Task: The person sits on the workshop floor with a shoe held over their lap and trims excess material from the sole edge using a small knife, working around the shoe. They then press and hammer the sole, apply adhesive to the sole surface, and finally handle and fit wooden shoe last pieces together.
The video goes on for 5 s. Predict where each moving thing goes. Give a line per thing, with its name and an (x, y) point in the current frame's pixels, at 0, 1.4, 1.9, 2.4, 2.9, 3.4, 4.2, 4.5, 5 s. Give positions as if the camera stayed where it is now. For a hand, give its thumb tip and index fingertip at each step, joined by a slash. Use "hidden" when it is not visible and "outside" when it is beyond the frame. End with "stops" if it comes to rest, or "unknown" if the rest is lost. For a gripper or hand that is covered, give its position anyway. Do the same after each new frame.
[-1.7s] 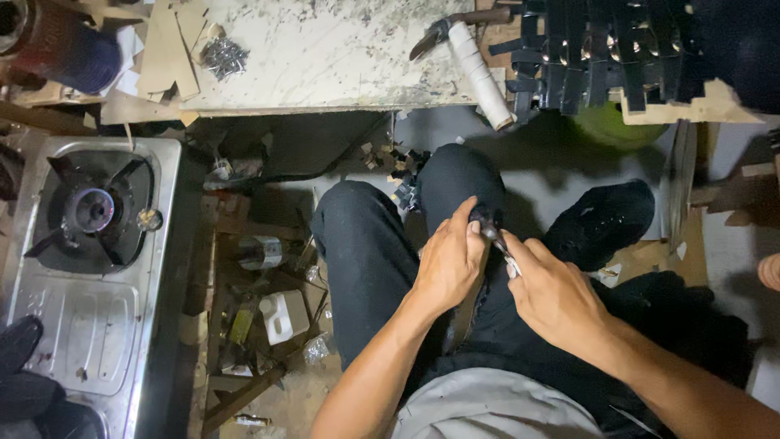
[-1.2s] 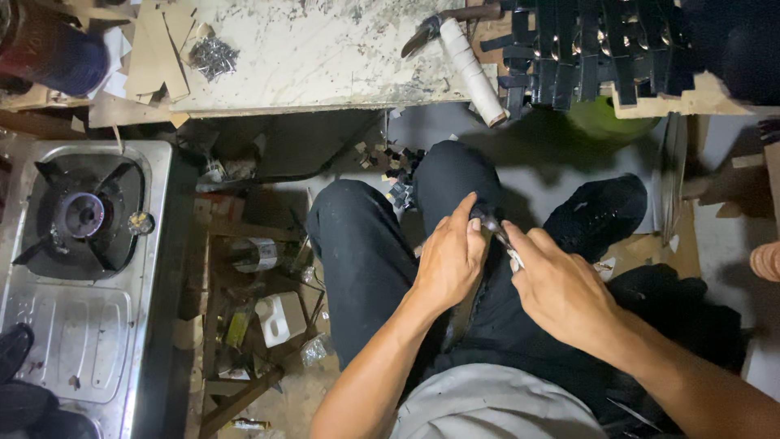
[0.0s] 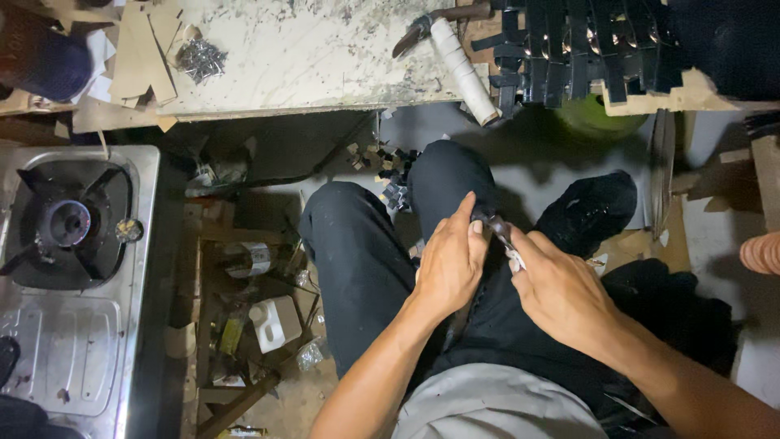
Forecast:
black shoe on wooden last: (467, 299) (492, 304) (465, 295) (426, 291) (403, 278) (400, 266) (395, 287) (395, 298) (377, 322)
pincers with white-wrapped handles: (509, 250) (510, 275) (503, 286) (490, 338) stops
hammer with white-wrapped handle: (457, 61) (457, 61) (457, 61) (457, 61) (454, 41) (486, 214) (452, 232) (478, 92) (476, 59)
left hand: (478, 227)/(468, 194) (491, 264)/(497, 215) (453, 243)/(455, 225) (405, 225)/(409, 207) (352, 199)/(391, 198) (349, 187)/(397, 186) (333, 196)/(396, 191) (391, 236)/(386, 213) (346, 250)/(357, 242)
right hand: (521, 275)/(511, 230) (538, 294)/(529, 274) (531, 311)/(510, 282) (479, 165)/(480, 148) (441, 48)/outside (434, 242)/(437, 206) (439, 274)/(440, 234) (447, 137)/(458, 83) (436, 274)/(432, 250)

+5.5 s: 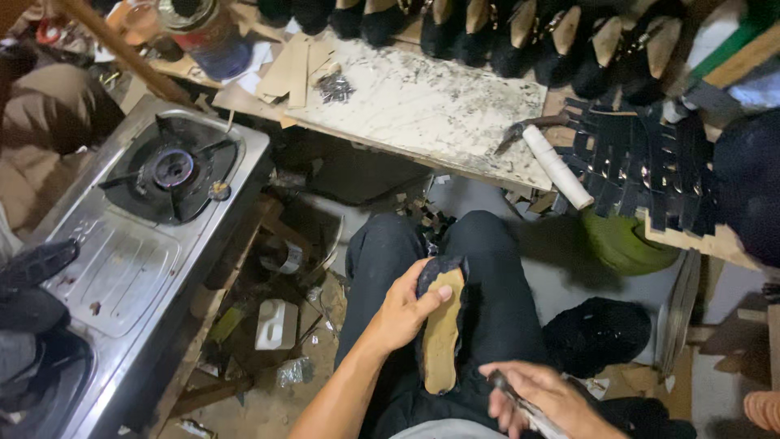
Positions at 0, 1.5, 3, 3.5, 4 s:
black shoe on wooden last: (441, 324) (502, 320) (464, 303) (434, 304) (468, 313)
pincers with white-wrapped handles: (526, 407) (541, 342) (513, 323) (457, 316) (500, 340)
left hand: (448, 291)/(449, 267) (514, 334)/(512, 294) (473, 317)/(463, 278) (429, 291)/(438, 268) (469, 333)/(462, 290)
right hand: (512, 374)/(485, 373) (552, 349)/(540, 329) (538, 356)/(501, 307) (466, 327)/(457, 282) (528, 378)/(494, 326)

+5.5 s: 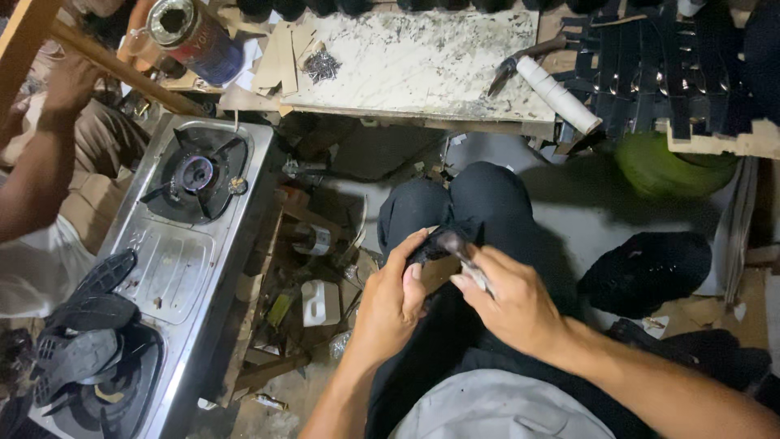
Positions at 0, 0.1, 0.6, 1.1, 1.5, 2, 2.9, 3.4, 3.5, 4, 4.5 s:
black shoe on wooden last: (436, 252) (436, 257) (427, 254) (445, 243) (432, 233) (447, 238) (458, 243) (452, 239) (454, 238) (443, 238) (437, 241)
pincers with white-wrapped handles: (475, 273) (468, 263) (469, 265) (489, 288) (490, 319) (495, 292) (486, 318) (486, 300) (484, 307) (480, 327) (469, 314)
left hand: (418, 266)/(425, 235) (420, 270)/(426, 238) (415, 267)/(414, 233) (439, 277)/(433, 233) (395, 238)/(396, 204) (443, 270)/(437, 227) (444, 277)/(442, 236) (438, 275)/(438, 238) (440, 270)/(442, 238) (427, 278)/(427, 243) (425, 275)/(426, 249)
right hand: (459, 279)/(456, 246) (448, 275)/(450, 233) (461, 277)/(460, 269) (498, 305)/(460, 262) (482, 317)/(465, 294) (491, 298)/(462, 261) (487, 316)/(470, 316) (482, 309)/(479, 298) (484, 308)/(485, 296) (472, 326)/(457, 325) (458, 313)/(473, 316)

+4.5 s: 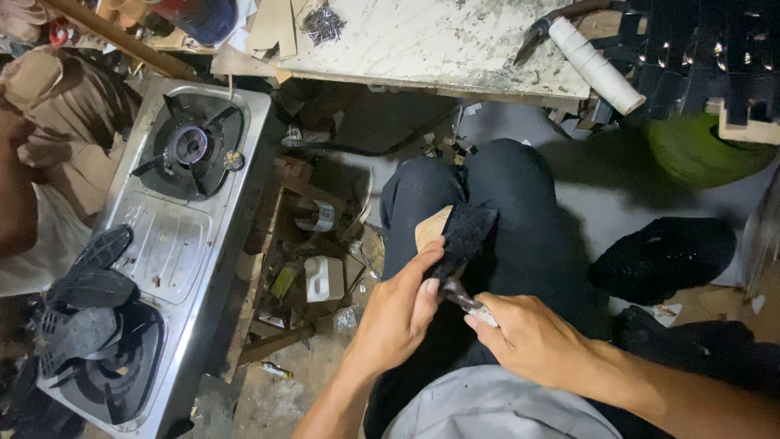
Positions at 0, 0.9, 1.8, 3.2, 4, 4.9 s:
black shoe on wooden last: (451, 245) (437, 242) (465, 248) (464, 223) (466, 224) (462, 235)
pincers with white-wrapped handles: (479, 311) (505, 310) (464, 317) stops
hammer with white-wrapped handle: (587, 59) (587, 59) (577, 41) (532, 195) (524, 180) (580, 67)
left hand: (436, 283)/(438, 252) (404, 268)/(406, 241) (471, 187)/(468, 190) (454, 133)/(484, 164) (449, 129)/(486, 161) (432, 163)/(474, 165)
right hand: (470, 322)/(485, 325) (472, 296)/(461, 288) (569, 70)/(584, 22) (535, 232)/(538, 204) (516, 210)/(525, 187) (580, 107)/(598, 63)

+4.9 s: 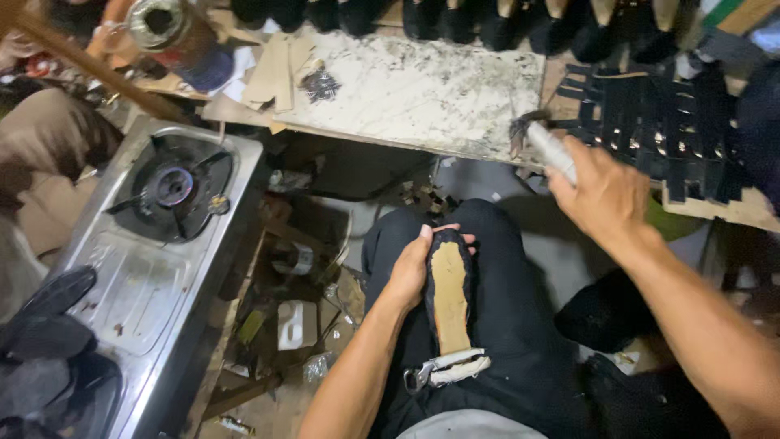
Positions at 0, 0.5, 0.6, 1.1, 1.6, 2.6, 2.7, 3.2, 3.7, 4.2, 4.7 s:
black shoe on wooden last: (450, 293) (441, 294) (443, 295) (420, 270) (400, 272) (463, 296) (454, 296) (444, 326) (473, 254) (458, 235) (460, 246)
pincers with white-wrapped handles: (448, 368) (448, 368) (448, 368) (472, 370) (547, 399) (494, 398) (494, 398) (494, 398) (494, 398) (530, 410) (471, 336)
left hand: (423, 224)/(460, 227) (423, 244)/(437, 238) (426, 242)/(438, 238) (374, 218)/(391, 212) (329, 221)/(371, 210) (368, 234)/(397, 207) (370, 233)/(410, 211) (369, 236)/(407, 236) (386, 254)/(396, 255) (442, 264)/(435, 224) (439, 272)/(436, 240)
right hand: (553, 183)/(567, 149) (462, 392)/(460, 364) (467, 409)/(452, 367) (488, 388)/(483, 378) (558, 404)/(572, 411) (483, 374)/(479, 340) (494, 369)/(504, 330) (472, 417)/(488, 357) (529, 318)/(558, 267) (523, 420)/(510, 375) (471, 348)/(467, 341)

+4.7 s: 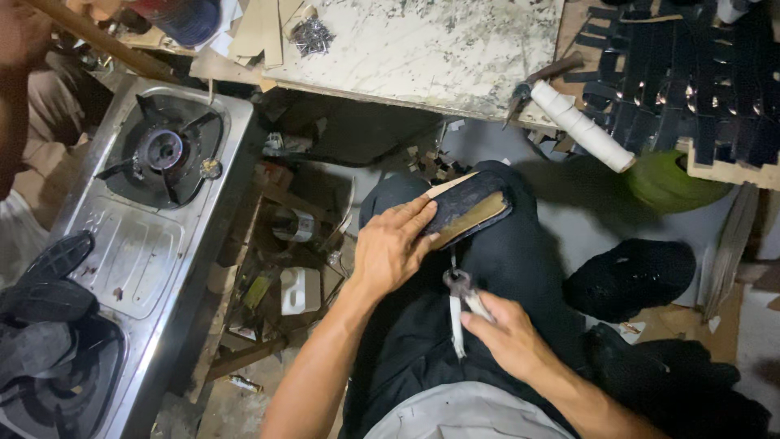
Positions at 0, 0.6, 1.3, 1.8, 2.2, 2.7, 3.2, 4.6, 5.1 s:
black shoe on wooden last: (457, 212) (451, 211) (446, 210) (443, 207) (440, 214) (443, 210) (446, 210) (461, 170) (441, 242)
pincers with white-wrapped handles: (467, 307) (471, 259) (487, 242) (474, 252) (433, 283) (440, 270) (456, 249) (455, 322) (469, 311)
left hand: (434, 240)/(432, 206) (431, 250)/(433, 215) (420, 243)/(434, 224) (405, 249)/(409, 206) (403, 266)/(401, 229) (412, 253)/(413, 216) (412, 241)/(419, 205) (493, 191)/(496, 143) (389, 266)/(383, 241)
right hand: (467, 319)/(464, 311) (477, 273)/(474, 237) (475, 240)/(482, 229) (471, 264)/(475, 269) (440, 292)/(425, 279) (450, 279)/(447, 265) (460, 261)/(468, 256) (452, 329)/(449, 320) (461, 317)/(451, 313)

